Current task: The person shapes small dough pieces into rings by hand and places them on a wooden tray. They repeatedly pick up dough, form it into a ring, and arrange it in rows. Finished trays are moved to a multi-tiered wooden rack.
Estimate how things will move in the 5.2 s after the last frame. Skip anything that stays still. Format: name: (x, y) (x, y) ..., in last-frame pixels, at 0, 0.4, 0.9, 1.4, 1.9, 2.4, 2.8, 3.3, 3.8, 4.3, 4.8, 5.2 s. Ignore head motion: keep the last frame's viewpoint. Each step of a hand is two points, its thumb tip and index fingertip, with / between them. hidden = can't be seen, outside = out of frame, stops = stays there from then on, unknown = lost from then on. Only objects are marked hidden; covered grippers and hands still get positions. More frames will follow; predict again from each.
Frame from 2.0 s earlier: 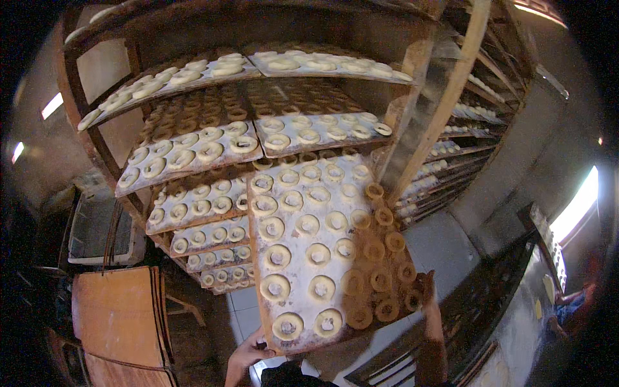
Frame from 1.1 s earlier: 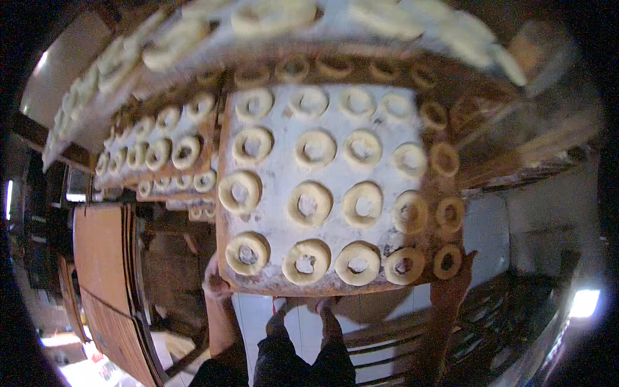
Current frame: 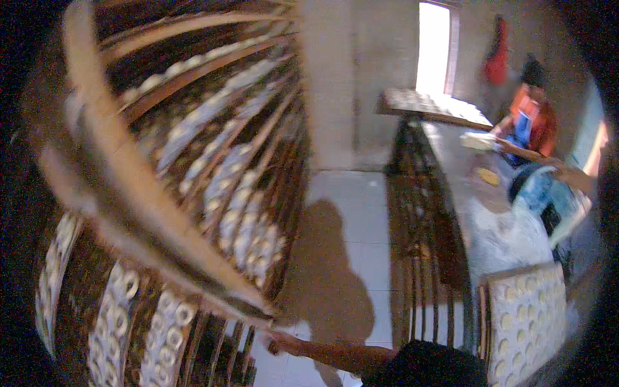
wooden tray of dough balls: (435, 106) (435, 106) (435, 106) (424, 108) (409, 128) (368, 118) (323, 126) (297, 119) (276, 96) (263, 109) hidden hidden
left hand: (231, 346)/(214, 344) (296, 256)/(284, 255) (319, 174)/(313, 178) (324, 148)/(319, 158) (323, 144)/(321, 156) (308, 123)/(317, 137) (289, 167)/(287, 182) (301, 170)/(289, 177) (256, 141)/(252, 151) (255, 161)/(243, 172) (322, 142)/(317, 140) (408, 198)/(408, 198)
right hand: (270, 335)/(266, 337) (392, 253)/(385, 256) (379, 171)/(375, 174) (399, 118)/(397, 117) (393, 152)/(393, 152) (383, 152)/(381, 154) (386, 146)/(383, 148) (352, 113)/(350, 120) (292, 109)/(291, 114) (289, 97)/(284, 101) (310, 121)/(308, 124) (395, 150)/(397, 153)

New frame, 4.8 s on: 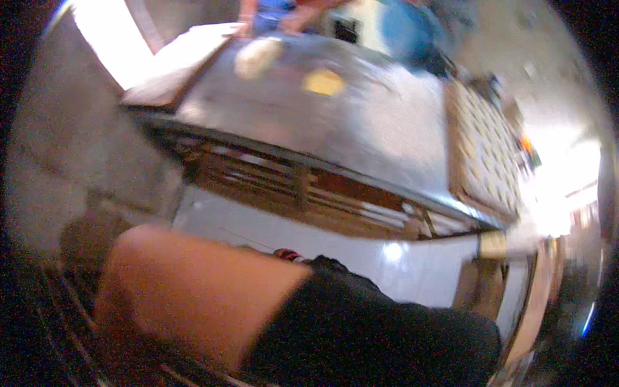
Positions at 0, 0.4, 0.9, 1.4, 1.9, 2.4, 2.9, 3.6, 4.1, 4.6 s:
small dough piece: hidden hidden (484, 182) (477, 162) (412, 128) (418, 127) (425, 124) (447, 138) (477, 165) (486, 174)
small dough piece: hidden hidden hidden hidden (380, 132) (387, 119) stops
small dough piece: hidden hidden hidden (486, 162) (404, 125) stops
small dough piece: hidden hidden hidden (468, 151) (400, 147) stops
left hand: (204, 308)/(192, 309) (370, 223)/(361, 217) (466, 171)/(463, 161) (463, 156)/(459, 152) (385, 141)/(386, 134) (400, 127)/(404, 121) (421, 138)/(415, 134) (433, 139)/(426, 137) (466, 167)/(468, 163) (477, 165)/(475, 164)
right hand: (186, 342)/(186, 339) (346, 238)/(340, 230) (483, 187)/(485, 180) (477, 168)/(481, 167) (410, 130)/(410, 123) (417, 132)/(419, 127) (427, 136)/(429, 123) (461, 131)/(440, 125) (487, 159)/(466, 157) (489, 163)/(475, 156)

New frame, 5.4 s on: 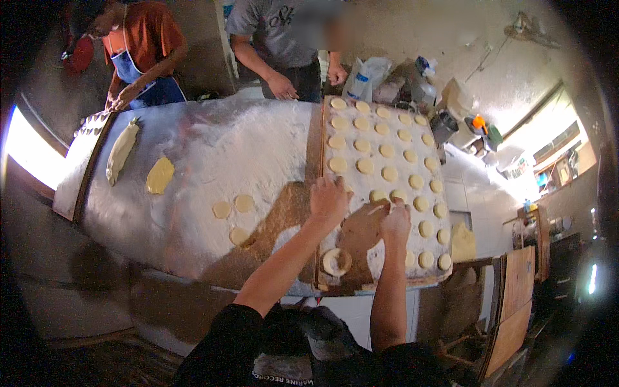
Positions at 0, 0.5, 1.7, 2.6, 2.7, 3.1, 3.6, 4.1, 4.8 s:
small dough piece: (334, 186) (254, 219) (264, 226) stops
small dough piece: (378, 197) (267, 180) (243, 212) (341, 245) (360, 249) (353, 242) (338, 229) stops
small dough piece: (338, 165) (338, 165) (338, 165) (338, 165) (338, 165) (338, 165) (338, 165) (338, 165) (240, 177)
small dough piece: hidden hidden hidden (407, 226) (407, 226) (407, 226) (407, 226) (404, 225) (270, 176)
left hand: (351, 195)/(338, 182) (271, 220)/(268, 206) (241, 212)/(242, 199) (336, 227)/(337, 225) (341, 228)/(341, 224) (348, 225)/(346, 217) (330, 231)/(321, 203) (333, 182)/(322, 164) (250, 179)/(248, 170)
right hand: (383, 207)/(392, 200) (278, 187)/(281, 175) (272, 206)/(275, 190) (339, 237)/(337, 218) (371, 224)/(362, 206) (367, 223)/(352, 202) (339, 221)/(354, 197) (402, 225)/(411, 216) (275, 178)/(279, 171)

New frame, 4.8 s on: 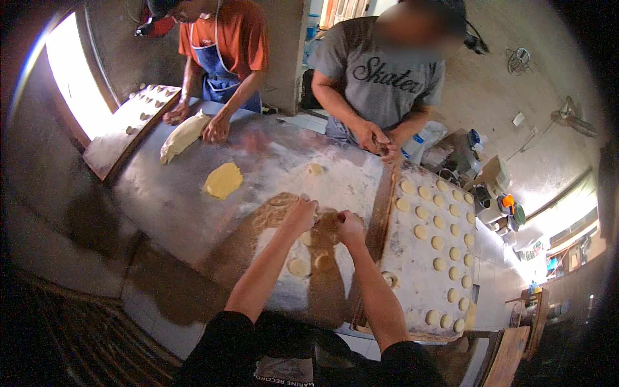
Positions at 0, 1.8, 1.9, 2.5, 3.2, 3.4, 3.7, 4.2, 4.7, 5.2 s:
small dough piece: (339, 219) (404, 280) (406, 279) (415, 252) (391, 250) (394, 255) stops
small dough piece: (439, 264) (439, 264) (439, 264) (439, 264) (439, 264) (439, 264) (439, 260) (325, 214) (327, 220) (329, 226)
small dough piece: (432, 317) (432, 317) (432, 317) (432, 317) (432, 317) (432, 317) (430, 317) (344, 217) (333, 217) (329, 227)
left hand: (316, 214)/(315, 205) (388, 260)/(387, 258) (390, 259)/(389, 257) (411, 236)/(407, 230) (380, 253)/(377, 222) (395, 249)/(393, 224) (442, 269)/(437, 257) (336, 223)/(333, 218) (331, 222)/(330, 215) (323, 226)/(328, 216)
right hand: (339, 220)/(343, 214) (408, 263)/(394, 259) (413, 264)/(399, 258) (420, 235)/(413, 226) (390, 249)/(410, 231) (410, 272)/(422, 260) (430, 318)/(435, 320) (350, 218)/(353, 214) (339, 217)/(349, 206) (343, 227)/(337, 213)

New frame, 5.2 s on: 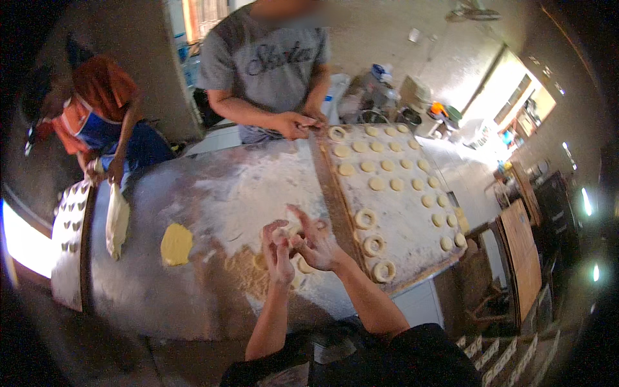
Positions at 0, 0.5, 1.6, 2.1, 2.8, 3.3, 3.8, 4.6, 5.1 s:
small dough piece: (293, 235) (389, 249) (405, 259) hidden hidden (409, 263) stops
small dough piece: (437, 220) (437, 220) (437, 220) (429, 215) (271, 217) hidden hidden (280, 218) (280, 218)
small dough piece: (446, 243) (446, 243) (446, 243) (442, 245) (300, 213) (291, 224) (309, 228) (423, 234) (399, 236)
left hand: (287, 236)/(285, 224) (368, 238)/(368, 234) (398, 263)/(390, 236) (437, 218)/(430, 213) (280, 213)/(277, 206) (294, 227)/(292, 219) (308, 228)/(304, 215) (402, 226)/(405, 221) (386, 220)/(375, 203)
right hand: (306, 226)/(292, 216) (393, 234)/(375, 223) (401, 261)/(412, 233) (440, 245)/(446, 239) (301, 209)/(304, 203) (297, 215)/(297, 197) (319, 217)/(313, 202) (434, 225)/(417, 208) (393, 219)/(404, 199)

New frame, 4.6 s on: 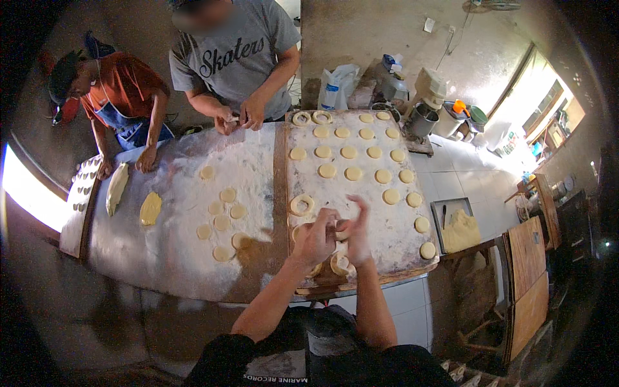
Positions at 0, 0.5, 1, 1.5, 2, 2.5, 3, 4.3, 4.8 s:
small dough piece: (391, 196) (391, 196) (392, 196) (271, 210) (258, 229) stops
small dough piece: (427, 251) (427, 251) (426, 251) (341, 206) (236, 193) (209, 197) (269, 215) (331, 201) (333, 203)
left hand: (330, 218)/(333, 212) (330, 210)/(319, 190) (387, 200)/(383, 186) (279, 211)/(279, 203) (233, 200)/(233, 197) (209, 200)/(202, 182) (266, 197)/(271, 192) (324, 197)/(312, 173) (296, 202)/(294, 180)
right hand: (363, 221)/(351, 199) (338, 211)/(362, 191) (425, 250)/(433, 247) (342, 209)/(346, 197) (246, 192)/(250, 184) (221, 189)/(218, 183) (284, 193)/(280, 176) (335, 202)/(348, 180) (306, 197)/(315, 175)

